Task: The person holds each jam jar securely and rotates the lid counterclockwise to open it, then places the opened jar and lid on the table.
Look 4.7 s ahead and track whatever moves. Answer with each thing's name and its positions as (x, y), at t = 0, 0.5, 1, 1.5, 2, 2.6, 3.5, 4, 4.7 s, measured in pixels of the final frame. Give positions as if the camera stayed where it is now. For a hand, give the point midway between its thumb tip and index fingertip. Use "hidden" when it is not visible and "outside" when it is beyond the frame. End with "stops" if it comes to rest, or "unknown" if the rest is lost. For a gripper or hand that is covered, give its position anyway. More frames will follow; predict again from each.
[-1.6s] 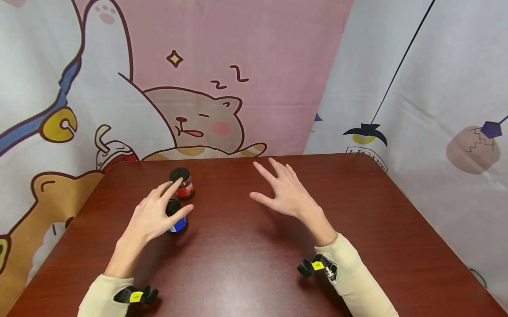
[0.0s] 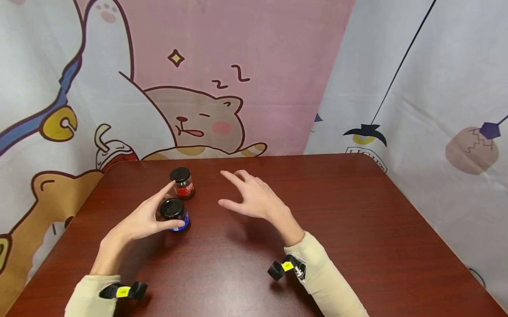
glass jar with blue label: (177, 217) (178, 217) (178, 217) (180, 218) (183, 218) (182, 218) (186, 213) (191, 208) (206, 205)
black lid of blue-label jar: (172, 207) (174, 207) (174, 207) (177, 207) (180, 207) (180, 206) (184, 201) (191, 196) (206, 191)
left hand: (183, 202) (182, 210) (181, 213) (186, 216) (191, 217) (192, 219) (195, 217) (202, 212) (218, 208)
right hand: (225, 187) (216, 192) (202, 197) (191, 202) (184, 210) (182, 212) (187, 205) (193, 200) (209, 195)

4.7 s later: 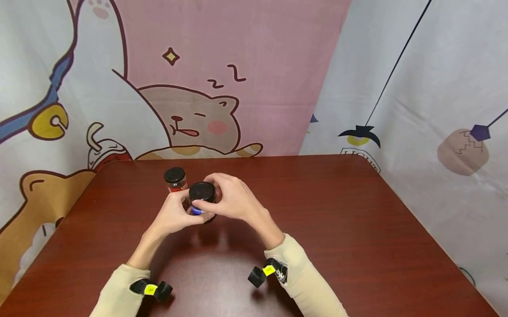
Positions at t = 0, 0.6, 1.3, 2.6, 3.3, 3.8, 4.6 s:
glass jar with blue label: (202, 205) (219, 200) (243, 198) (250, 211) (246, 197) (248, 203) (247, 196)
black lid of blue-label jar: (202, 191) (220, 186) (245, 184) (250, 193) (252, 184) (251, 187) (253, 183)
left hand: (214, 209) (231, 203) (255, 200) (258, 213) (258, 201) (260, 206) (257, 201)
right hand: (204, 195) (222, 191) (247, 188) (253, 197) (254, 188) (254, 190) (255, 185)

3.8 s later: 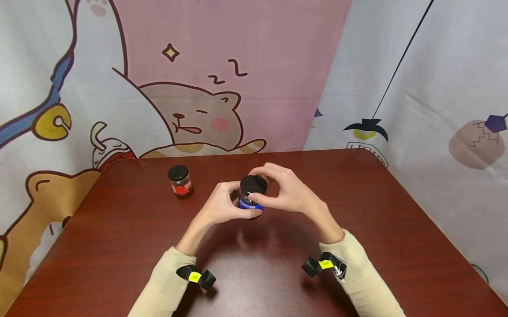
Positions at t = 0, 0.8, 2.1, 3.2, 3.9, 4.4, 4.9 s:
glass jar with blue label: (251, 201) (249, 194) (250, 194) (247, 180) (242, 177) (238, 175) (236, 176)
black lid of blue-label jar: (253, 185) (256, 181) (257, 179) (271, 166) (263, 169) (261, 172) (256, 178)
left hand: (263, 204) (260, 199) (262, 199) (257, 185) (252, 181) (248, 179) (245, 180)
right hand: (256, 188) (257, 183) (259, 181) (275, 168) (268, 170) (266, 174) (262, 179)

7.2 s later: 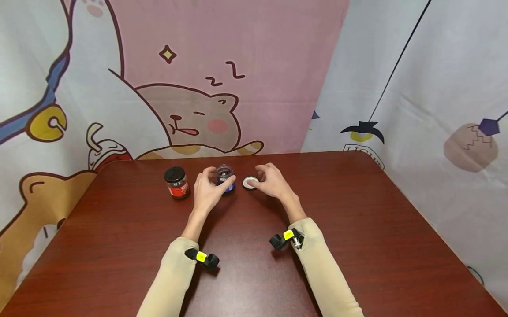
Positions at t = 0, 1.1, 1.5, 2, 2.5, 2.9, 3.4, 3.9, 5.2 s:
glass jar with red label: (178, 185) (178, 185) (178, 185) (178, 185) (178, 185) (178, 185) (177, 189) (178, 196) (181, 193)
black lid of red-label jar: (175, 174) (175, 174) (175, 174) (175, 174) (175, 174) (175, 174) (175, 179) (177, 188) (181, 180)
left hand: (229, 173) (199, 169) (186, 171) (177, 174) (174, 179) (176, 184) (178, 189) (189, 200) (193, 194)

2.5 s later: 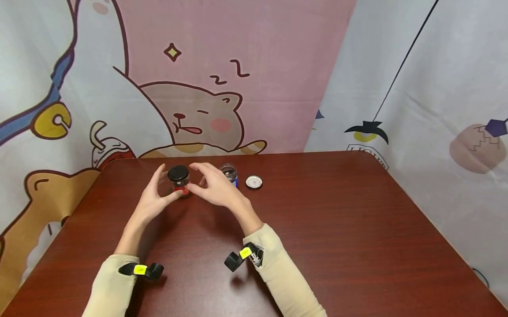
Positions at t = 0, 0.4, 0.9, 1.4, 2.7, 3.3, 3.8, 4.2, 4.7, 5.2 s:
glass jar with red label: (181, 184) (181, 184) (181, 187) (182, 195) (185, 192) (198, 193) (212, 191) (227, 190) (240, 192) (244, 194)
black lid of red-label jar: (178, 173) (178, 173) (179, 178) (181, 186) (186, 179) (198, 179) (214, 175) (231, 176) (248, 179) (252, 181)
left hand: (178, 177) (180, 182) (182, 188) (193, 199) (197, 193) (210, 192) (224, 191) (238, 193) (252, 193) (258, 198)
right hand: (194, 176) (191, 180) (190, 182) (187, 187) (188, 182) (202, 181) (217, 178) (231, 178) (247, 180) (251, 183)

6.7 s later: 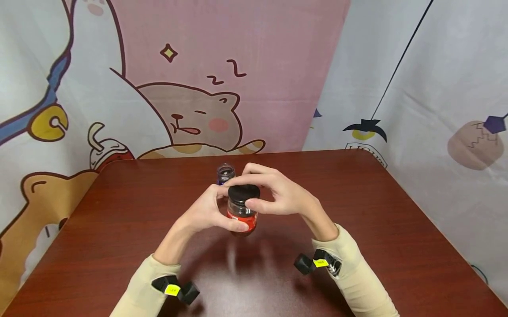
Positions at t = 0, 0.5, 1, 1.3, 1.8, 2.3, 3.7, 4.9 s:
glass jar with red label: (242, 213) (235, 193) (236, 194) (235, 195) (238, 198) (237, 197) (226, 191) (229, 197)
black lid of red-label jar: (244, 192) (246, 179) (247, 182) (248, 184) (247, 187) (256, 181) (261, 188) (257, 202)
left hand: (253, 214) (250, 197) (248, 200) (249, 200) (251, 203) (249, 204) (237, 195) (239, 201)
right hand: (242, 194) (247, 181) (247, 185) (247, 188) (247, 191) (258, 183) (265, 191) (262, 203)

